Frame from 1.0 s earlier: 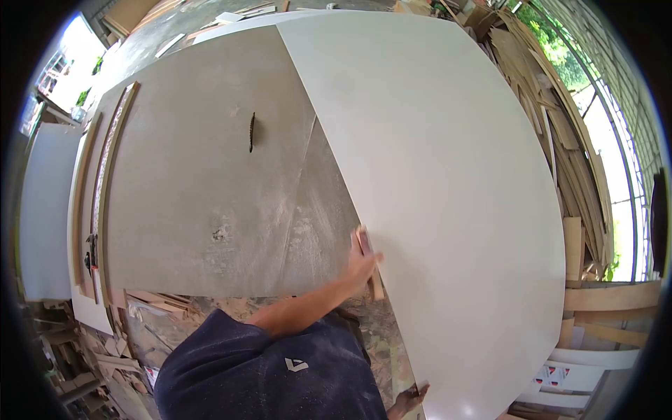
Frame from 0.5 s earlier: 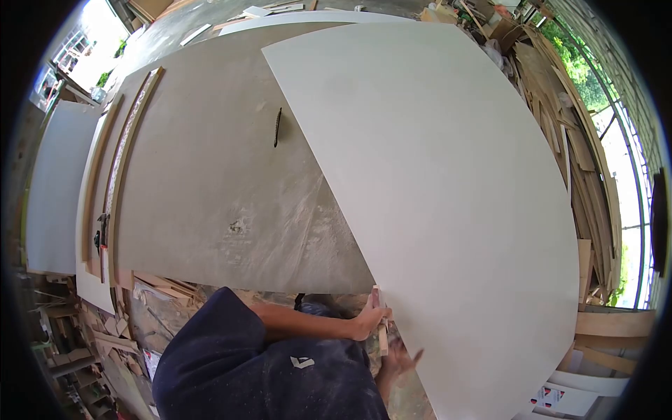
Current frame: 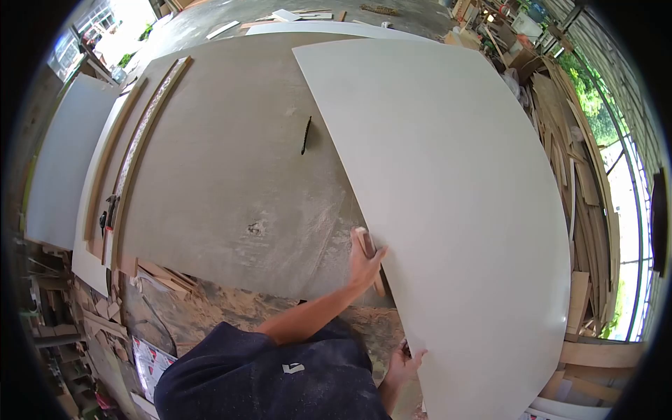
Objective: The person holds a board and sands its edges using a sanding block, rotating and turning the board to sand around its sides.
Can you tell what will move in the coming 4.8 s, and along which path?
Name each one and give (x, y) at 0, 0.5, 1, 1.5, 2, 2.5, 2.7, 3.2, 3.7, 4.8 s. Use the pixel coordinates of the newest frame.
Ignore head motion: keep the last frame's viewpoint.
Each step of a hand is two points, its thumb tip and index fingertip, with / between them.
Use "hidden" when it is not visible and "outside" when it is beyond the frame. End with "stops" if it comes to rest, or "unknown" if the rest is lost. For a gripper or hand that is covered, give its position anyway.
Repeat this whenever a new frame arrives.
large white board: (457, 215) (453, 196) (417, 193) (412, 184) (415, 183) (417, 194) (428, 205) (393, 204) (369, 230) (378, 277)
wooden sanding block: (371, 261) (376, 267) (291, 194) (244, 143) (255, 150) (254, 175) (288, 223) (289, 232) (282, 276) (284, 342)
left hand: (380, 249)/(357, 231) (389, 251)/(378, 236) (288, 168)/(270, 162) (265, 144)/(236, 132) (273, 149)/(249, 138) (270, 165)/(264, 160) (291, 199)/(287, 192) (292, 214)/(280, 201) (286, 262)/(261, 249) (277, 326)/(258, 322)
right hand: (429, 349)/(422, 340) (411, 300)/(405, 293) (403, 369)/(418, 363) (429, 337)/(428, 337) (434, 329)/(432, 331) (441, 331)/(441, 334) (449, 339)/(450, 343) (325, 265)/(327, 216) (316, 299)/(313, 262) (329, 250)/(334, 224)

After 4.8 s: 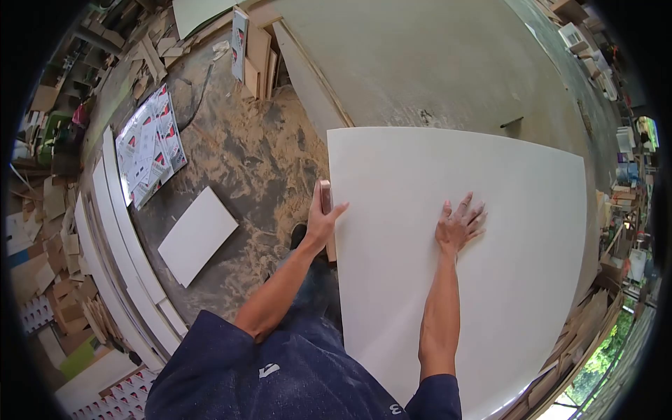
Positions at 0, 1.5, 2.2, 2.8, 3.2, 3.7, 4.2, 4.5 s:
large white board: (452, 262) hidden (439, 235) (441, 238) (431, 226) (426, 229) (425, 232) (424, 234)
wooden sanding block: (328, 219) (335, 173) (337, 198) (338, 152) (340, 220) (341, 225) (340, 230) (340, 145)
left hand: (346, 201)/(325, 178) (351, 165)/(329, 137) (356, 187)/(331, 151) (356, 144)/(331, 118) (356, 215)/(332, 183) (357, 214)/(329, 178) (358, 227)/(333, 192) (356, 136)/(332, 110)

